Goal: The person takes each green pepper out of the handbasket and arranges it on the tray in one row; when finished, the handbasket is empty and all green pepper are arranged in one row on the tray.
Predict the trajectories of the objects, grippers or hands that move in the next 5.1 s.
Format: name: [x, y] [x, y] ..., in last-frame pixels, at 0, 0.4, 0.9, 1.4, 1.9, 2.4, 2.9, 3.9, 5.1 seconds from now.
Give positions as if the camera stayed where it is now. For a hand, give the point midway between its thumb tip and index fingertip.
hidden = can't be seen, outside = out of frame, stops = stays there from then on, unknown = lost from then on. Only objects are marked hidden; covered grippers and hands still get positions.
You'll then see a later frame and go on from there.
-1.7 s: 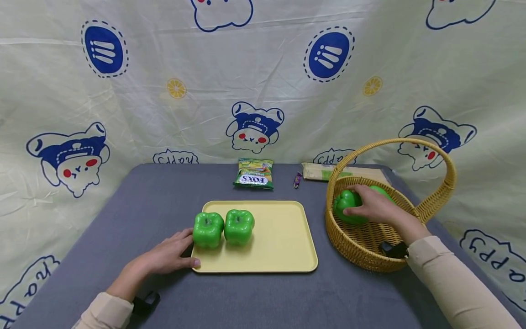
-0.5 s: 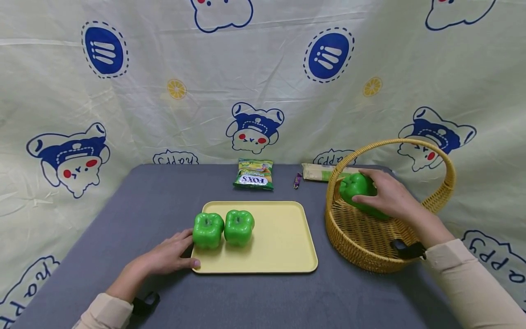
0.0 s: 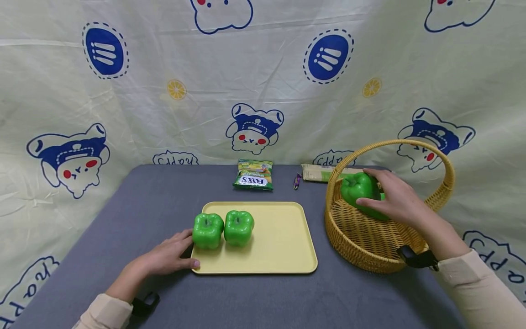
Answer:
green bell pepper: [359, 190] [359, 195] [349, 207] [328, 216] [299, 229] [283, 229] [273, 228] [268, 228] [268, 228]
right hand: [367, 184] [367, 189] [360, 204] [340, 213] [311, 227] [296, 226] [286, 224] [284, 223] [319, 199]

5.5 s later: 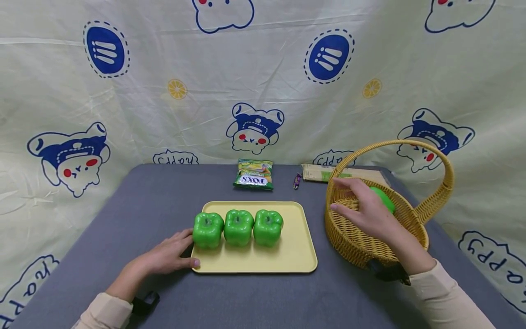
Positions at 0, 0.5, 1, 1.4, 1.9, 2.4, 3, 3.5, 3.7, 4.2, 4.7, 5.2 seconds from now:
green bell pepper: [381, 200] [381, 200] [381, 200] [381, 200] [381, 200] [381, 200] [375, 203] [374, 203] [373, 203] [373, 205] stops
right hand: [341, 193] [360, 188] [368, 179] [372, 178] [374, 178] [374, 183] [374, 188] [373, 192] [374, 194] [373, 195] [370, 201] [370, 203]

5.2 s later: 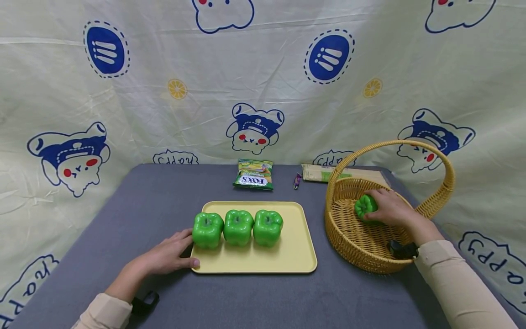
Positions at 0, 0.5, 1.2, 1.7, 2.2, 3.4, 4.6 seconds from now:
green bell pepper: [370, 208] [367, 204] [367, 192] [364, 192] [358, 198] [314, 217] [298, 225]
right hand: [370, 204] [368, 198] [370, 187] [370, 187] [365, 193] [323, 213] [308, 219]

